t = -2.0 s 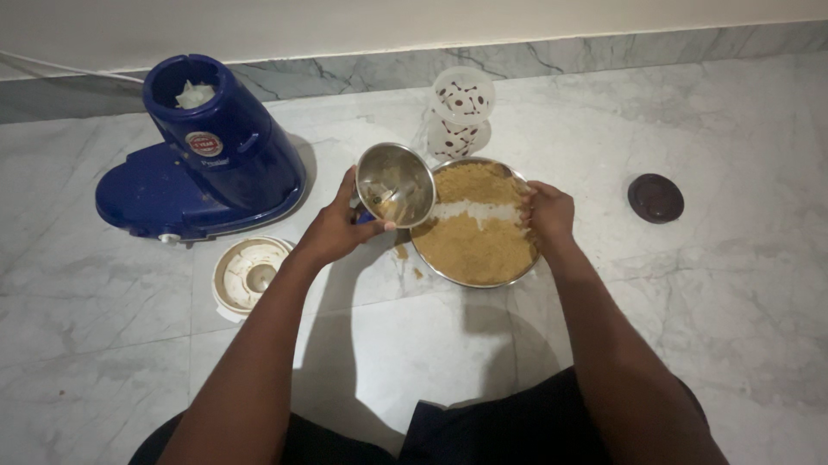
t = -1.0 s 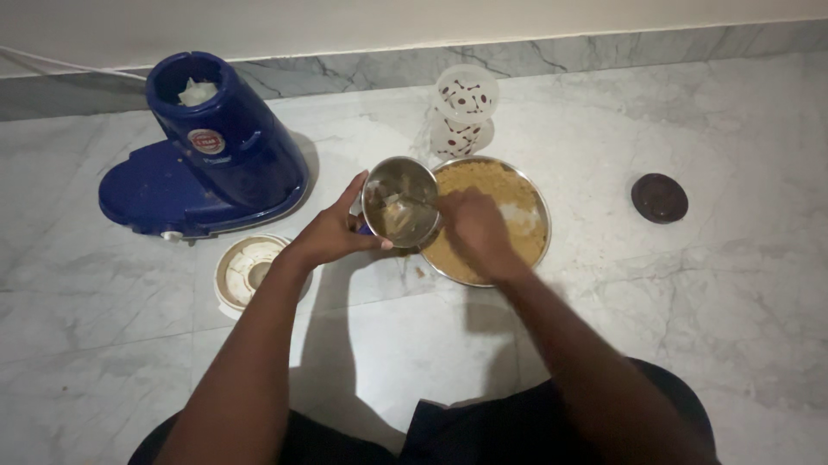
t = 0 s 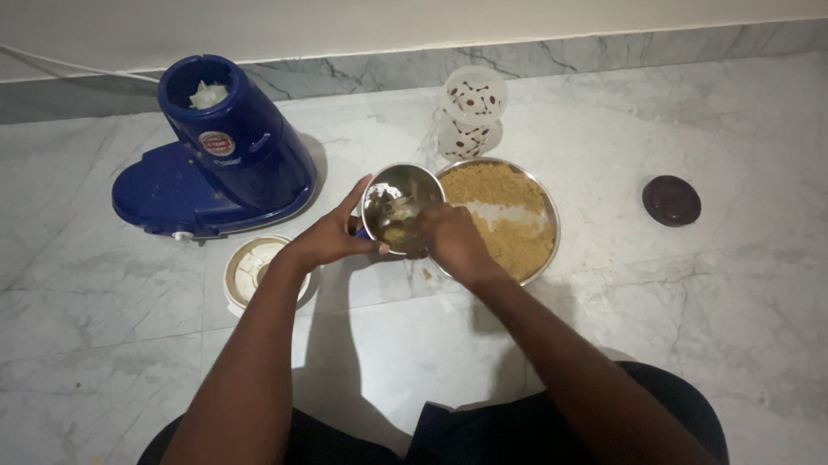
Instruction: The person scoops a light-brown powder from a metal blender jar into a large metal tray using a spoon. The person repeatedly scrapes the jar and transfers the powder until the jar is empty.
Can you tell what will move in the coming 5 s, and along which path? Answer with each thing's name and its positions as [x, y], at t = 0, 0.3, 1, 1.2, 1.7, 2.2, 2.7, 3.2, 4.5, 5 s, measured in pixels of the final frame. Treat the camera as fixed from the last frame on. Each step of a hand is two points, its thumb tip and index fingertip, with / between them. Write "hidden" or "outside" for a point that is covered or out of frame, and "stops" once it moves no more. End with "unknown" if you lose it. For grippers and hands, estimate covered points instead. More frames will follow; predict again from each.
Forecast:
metal spoon: [409, 223] [406, 225] [410, 211] [412, 214] [403, 216] [397, 215] [404, 215] [396, 223] [420, 213] [428, 219]
right hand: [419, 236]/[405, 222] [410, 244]/[399, 225] [419, 234]/[409, 213] [410, 239]/[402, 213] [417, 239]/[406, 216] [407, 239]/[399, 217] [411, 238]/[401, 220] [405, 236]/[392, 216] [432, 229]/[429, 219] [443, 223]/[430, 227]

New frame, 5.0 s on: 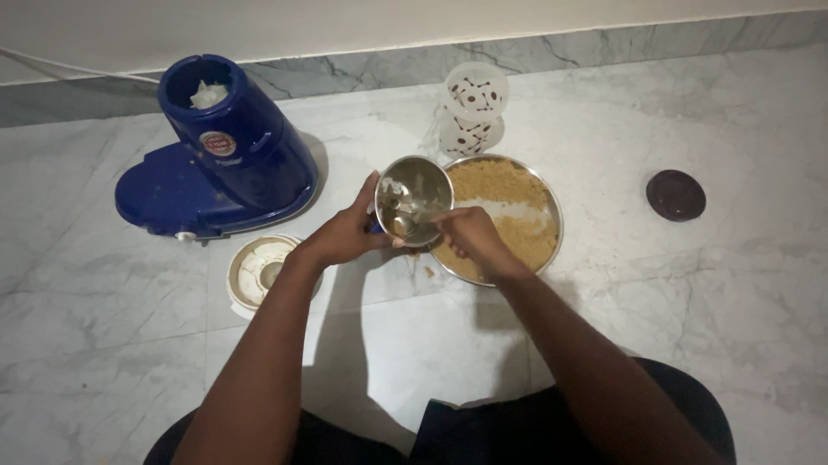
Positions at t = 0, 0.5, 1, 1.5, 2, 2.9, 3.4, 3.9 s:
steel blender jar: [414, 200] [405, 190] [396, 184] [399, 185] [402, 196] [407, 207] stops
metal spoon: [430, 218] [456, 208] [492, 184] [483, 192] [449, 167] [415, 219] stops
left hand: [396, 247]/[373, 172] [401, 237]/[357, 169] [388, 230]/[345, 169] [394, 233]/[350, 167] [387, 245]/[357, 171] [388, 252]/[368, 172] stops
right hand: [445, 222]/[432, 226] [472, 208]/[461, 210] [522, 190]/[514, 188] [501, 199]/[493, 186] [487, 182]/[473, 173] [426, 238]/[410, 224] [435, 233]/[421, 217] [429, 230]/[417, 221]

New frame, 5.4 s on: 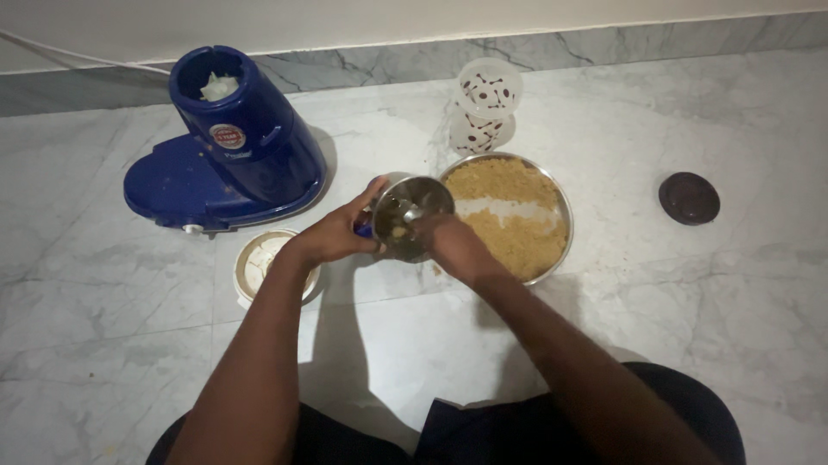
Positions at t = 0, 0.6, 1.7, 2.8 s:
left hand: [379, 254]/[382, 176] [375, 255]/[379, 175] [382, 253]/[382, 175] [396, 254]/[387, 175]

